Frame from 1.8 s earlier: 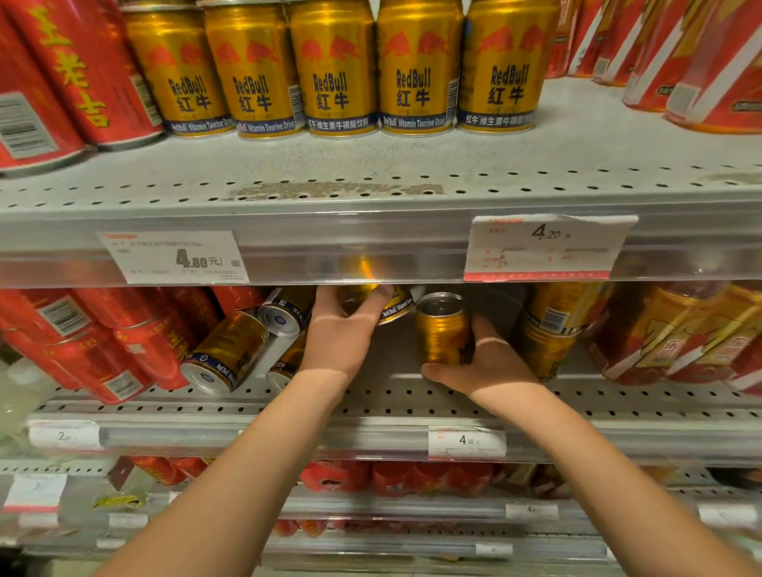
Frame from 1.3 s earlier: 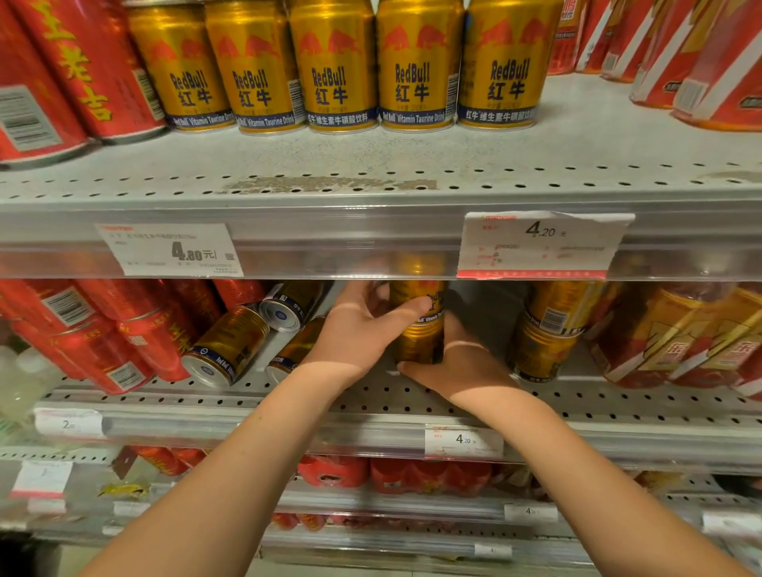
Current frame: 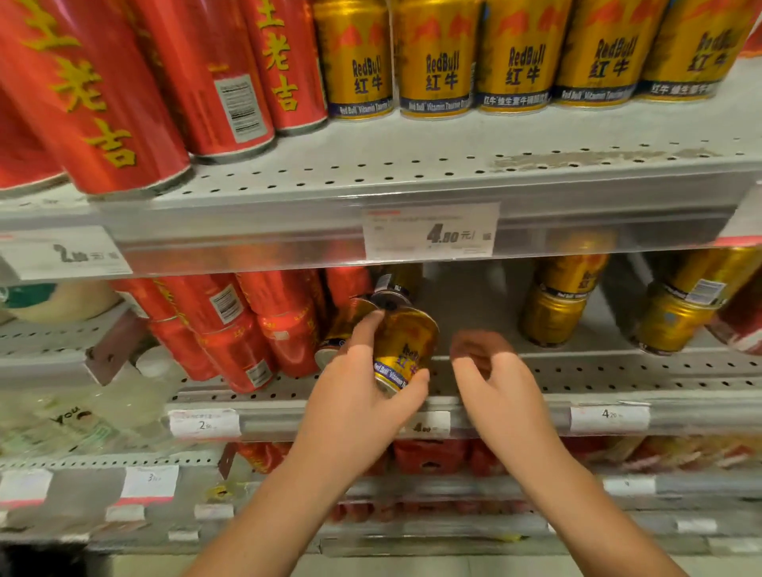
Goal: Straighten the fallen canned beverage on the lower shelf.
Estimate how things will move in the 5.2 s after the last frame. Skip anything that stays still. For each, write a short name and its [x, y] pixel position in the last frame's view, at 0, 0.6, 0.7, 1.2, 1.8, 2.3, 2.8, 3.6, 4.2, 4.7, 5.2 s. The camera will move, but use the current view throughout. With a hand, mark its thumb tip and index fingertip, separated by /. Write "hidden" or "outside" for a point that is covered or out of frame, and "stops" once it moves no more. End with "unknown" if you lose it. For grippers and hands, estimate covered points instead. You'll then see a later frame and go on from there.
gold Red Bull can: [571, 267] [571, 267] [571, 267] [571, 267] [571, 267] [571, 267] [571, 267] [571, 267] [571, 267] [571, 267] [552, 281]
gold Red Bull can: [402, 347] [270, 370] [270, 368] [372, 352] [446, 288] [479, 290] [482, 273] [482, 273] [482, 273] [482, 273] [481, 280]
gold Red Bull can: [342, 332] [363, 348] [362, 352] [455, 346] [479, 341] [481, 340] [476, 317] stops
gold Red Bull can: [395, 285] [395, 285] [395, 285] [395, 285] [395, 285] [395, 285] [395, 285] [393, 301] [416, 301] [414, 298] [424, 291]
left hand: [428, 374]/[385, 306] [303, 393]/[278, 338] [303, 392]/[277, 337] [388, 370]/[371, 327] [464, 289]/[431, 250] [506, 306]/[457, 262] [438, 325]/[438, 301] [424, 307]/[374, 294] [439, 304]/[411, 283] [430, 295]/[424, 286] [498, 309]/[465, 276]
right hand: [455, 351]/[451, 341] [339, 321]/[363, 345] [339, 329]/[363, 345] [435, 372]/[461, 311] [458, 365]/[486, 313] [455, 356]/[475, 321] [491, 331]/[497, 326] [502, 342]/[497, 346] [502, 347]/[496, 351] [532, 340]/[522, 335] [535, 332]/[561, 295]

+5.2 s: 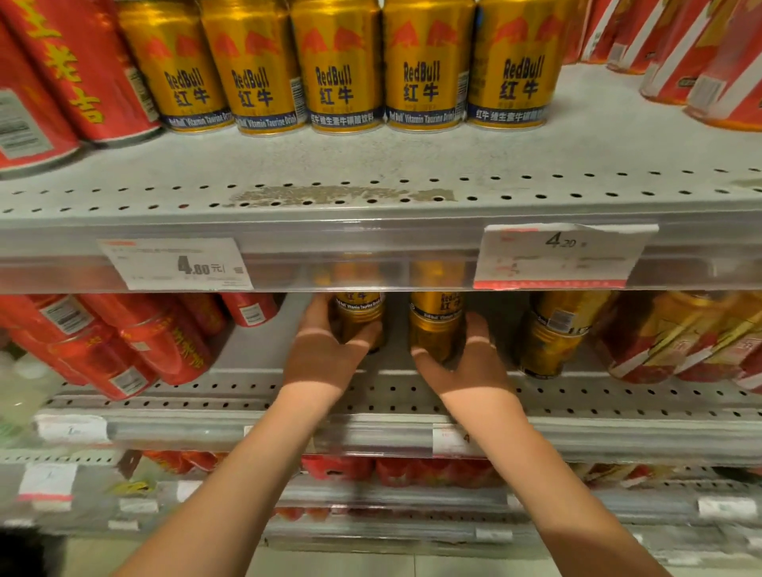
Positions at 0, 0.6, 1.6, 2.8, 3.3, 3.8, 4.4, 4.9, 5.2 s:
gold Red Bull can: [437, 297] [375, 296] [343, 299] [355, 303] [378, 306] [360, 305] [339, 303] [313, 294] [311, 294]
gold Red Bull can: [435, 340] [374, 347] [327, 349] [368, 351] [380, 351] [375, 350] [346, 352] [321, 339] [321, 337]
gold Red Bull can: [357, 295] [265, 302] [246, 303] [246, 300] [246, 300] [246, 300] [246, 300] [252, 299] [255, 300]
gold Red Bull can: [362, 333] [280, 350] [266, 352] [265, 343] stops
gold Red Bull can: [325, 301] [340, 293] stops
left hand: [379, 324]/[349, 289] [286, 349]/[259, 308] [254, 318]/[257, 279] [375, 332]/[347, 285] [389, 318]/[359, 285] [372, 333]/[337, 295] [259, 378]/[241, 357] [281, 350]/[252, 328] [285, 352]/[254, 330]
right hand: [415, 349]/[452, 311] [358, 355]/[391, 307] [258, 379]/[283, 324] [381, 360]/[401, 328] [385, 371]/[390, 316] [357, 365]/[385, 312] [339, 373]/[360, 327] [319, 357]/[343, 311] [320, 358]/[348, 307]

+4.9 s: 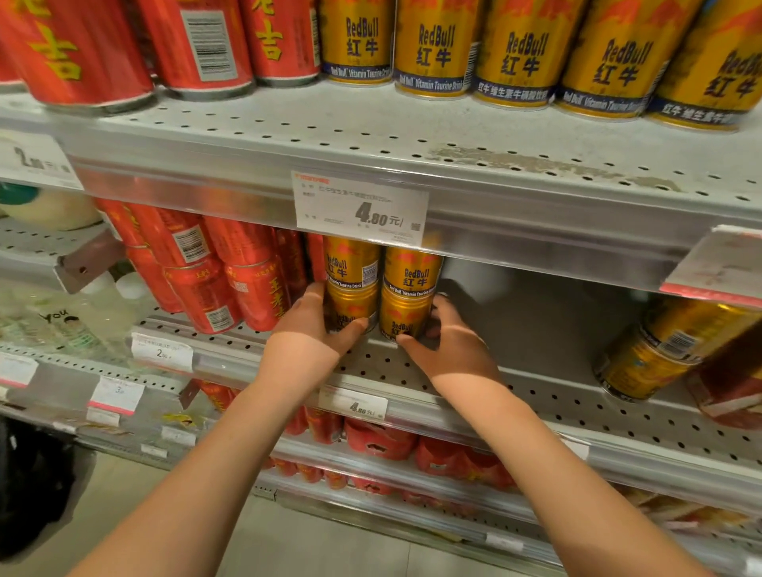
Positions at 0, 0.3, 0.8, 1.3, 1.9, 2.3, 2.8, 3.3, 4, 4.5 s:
gold Red Bull can: [693, 330] [693, 330] [693, 330] [693, 337] [683, 334] [643, 324] [584, 314] [513, 287] [479, 280] [478, 280]
gold Red Bull can: [637, 368] [637, 368] [637, 368] [646, 376] [628, 374] [604, 375] [576, 363] [499, 337] [455, 327] [456, 324]
left hand: [364, 318]/[335, 291] [367, 321]/[337, 293] [457, 366]/[462, 361] [677, 325]/[657, 335] [707, 354]/[671, 307] [669, 352]/[622, 293] [545, 336]/[541, 327] [349, 318]/[331, 290] [356, 320]/[346, 283] [358, 319]/[344, 281]
right hand: [398, 332]/[425, 292] [398, 333]/[430, 289] [649, 409]/[652, 407] [618, 379]/[646, 349] [606, 379]/[629, 350] [585, 395]/[601, 356] [555, 374]/[576, 343] [482, 346]/[504, 316] [443, 339]/[465, 303] [442, 336]/[466, 302]

